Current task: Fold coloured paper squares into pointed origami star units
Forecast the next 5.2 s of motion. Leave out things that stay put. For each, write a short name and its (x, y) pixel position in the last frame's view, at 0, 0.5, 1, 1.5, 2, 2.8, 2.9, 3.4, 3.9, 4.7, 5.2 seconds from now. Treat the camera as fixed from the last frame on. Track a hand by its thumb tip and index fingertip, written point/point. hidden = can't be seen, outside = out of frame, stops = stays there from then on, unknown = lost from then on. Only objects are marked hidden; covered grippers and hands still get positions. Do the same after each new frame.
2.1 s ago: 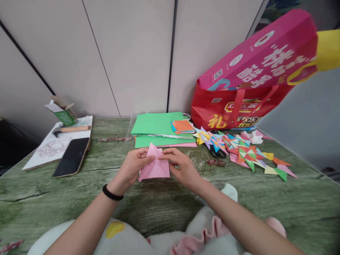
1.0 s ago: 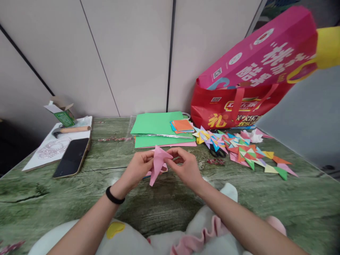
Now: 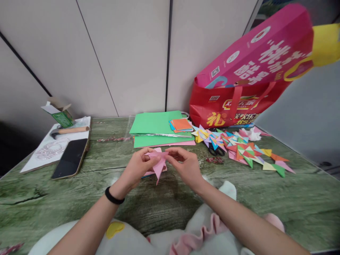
pink folded origami star unit: (158, 162) (157, 163) (156, 163) (156, 163) (154, 160) (158, 157) (158, 157) (158, 158) (160, 157) (162, 155) (163, 155)
left hand: (163, 157)/(160, 155) (163, 158)/(162, 157) (164, 158)/(160, 152) (163, 161)/(158, 147) (161, 163)/(159, 149) (159, 158)/(157, 148) (159, 159)/(157, 149) (159, 159)/(158, 153) (160, 157)/(159, 148) (161, 156)/(157, 150) (164, 158)/(160, 154)
right hand: (166, 156)/(165, 153) (166, 157)/(164, 155) (167, 155)/(163, 154) (166, 158)/(162, 155) (162, 161)/(160, 154) (162, 159)/(161, 165) (162, 159)/(161, 165) (161, 161)/(160, 168) (164, 159)/(164, 163) (164, 158)/(166, 159) (164, 160)/(166, 160)

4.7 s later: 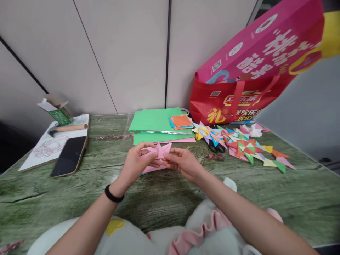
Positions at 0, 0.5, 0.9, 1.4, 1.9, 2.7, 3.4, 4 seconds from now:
pink folded origami star unit: (161, 152) (163, 153) (163, 152) (161, 156) (163, 158) (164, 161) (160, 152) (161, 153)
left hand: (161, 153)/(156, 147) (163, 155)/(159, 152) (162, 154)/(159, 151) (163, 165)/(160, 161) (165, 161)/(163, 164) (166, 170)/(165, 175) (165, 162)/(164, 168) (166, 164)/(161, 166)
right hand: (164, 155)/(165, 156) (164, 157)/(165, 158) (162, 158)/(165, 160) (160, 161)/(161, 161) (160, 163)/(159, 159) (162, 158)/(164, 160) stops

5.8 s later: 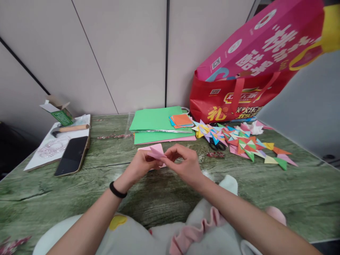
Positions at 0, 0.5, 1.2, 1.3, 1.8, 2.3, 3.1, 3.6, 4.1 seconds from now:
pink folded origami star unit: (158, 155) (173, 145) (175, 153) (175, 153) (175, 153) (176, 155) (177, 161) stops
pink paper square: (153, 149) (153, 149) (155, 158) (155, 158) (153, 153) (165, 149) (165, 148) (163, 151) (164, 152)
left hand: (166, 164)/(165, 164) (159, 165)/(156, 148) (152, 172)/(154, 160) (153, 172)/(154, 161) (145, 160)/(152, 161) (154, 151)/(159, 150) (157, 147)/(162, 144) (159, 151)/(157, 140) (158, 148)/(156, 143)
right hand: (163, 159)/(165, 159) (175, 143)/(176, 138) (176, 144)/(173, 144) (171, 152)/(168, 150) (175, 152)/(174, 151) (163, 158)/(161, 142) (166, 149)/(169, 149) (167, 150)/(169, 139) (168, 151)/(168, 140)

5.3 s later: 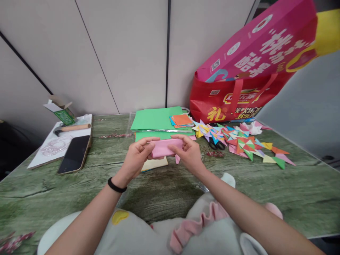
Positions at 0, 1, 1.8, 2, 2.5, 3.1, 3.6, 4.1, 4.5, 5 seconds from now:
right hand: (170, 146)/(172, 138) (171, 145)/(174, 138) (171, 146)/(174, 139) (171, 146)/(173, 139) (170, 146)/(173, 139) (170, 147)/(174, 137) (174, 143)/(176, 137) (173, 144)/(176, 137) (173, 143)/(175, 138) (169, 147)/(169, 147)

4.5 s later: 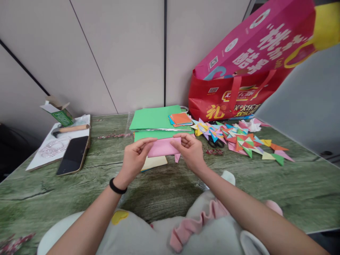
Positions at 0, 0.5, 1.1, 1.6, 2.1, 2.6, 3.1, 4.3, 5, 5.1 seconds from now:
pink paper square: (164, 147) (163, 153) (165, 157) (165, 161) (162, 150) (161, 153) (161, 154) (160, 155) (162, 147) (162, 146)
left hand: (153, 144)/(157, 141) (157, 147)/(161, 145) (157, 149)/(159, 147) (159, 148)/(157, 141) (165, 155)/(163, 157) (160, 151)/(161, 149) (159, 151)/(158, 149) (154, 142)/(152, 148) (165, 154)/(166, 162) (165, 155)/(166, 161)
right hand: (172, 142)/(174, 138) (167, 146)/(167, 146) (169, 151)/(167, 152) (169, 159)/(163, 157) (167, 154)/(164, 146) (166, 156)/(162, 150) (167, 158)/(160, 145) (167, 158)/(159, 146) (167, 153)/(164, 138) (167, 152)/(165, 138)

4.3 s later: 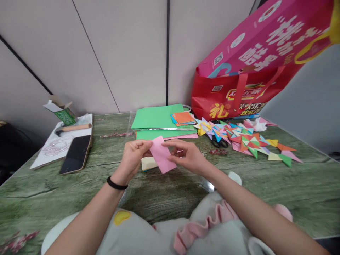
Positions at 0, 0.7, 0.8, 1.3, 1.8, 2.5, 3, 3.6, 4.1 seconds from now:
pink paper square: (163, 154) (164, 147) (165, 146) (166, 142) (168, 150) (163, 152) (167, 151) (166, 151) (165, 153)
left hand: (156, 142)/(154, 147) (168, 154)/(168, 162) (168, 155)/(169, 161) (169, 156)/(169, 161) (162, 153)/(163, 158) (158, 151)/(159, 156) (157, 150)/(159, 153) (160, 147)/(161, 143) (161, 149)/(161, 144)
right hand: (169, 158)/(161, 145) (170, 153)/(167, 137) (170, 152)/(167, 137) (172, 149)/(171, 133) (171, 148)/(168, 136) (184, 136)/(181, 138) (174, 145)/(171, 147) (173, 145)/(170, 142) (164, 165)/(164, 151)

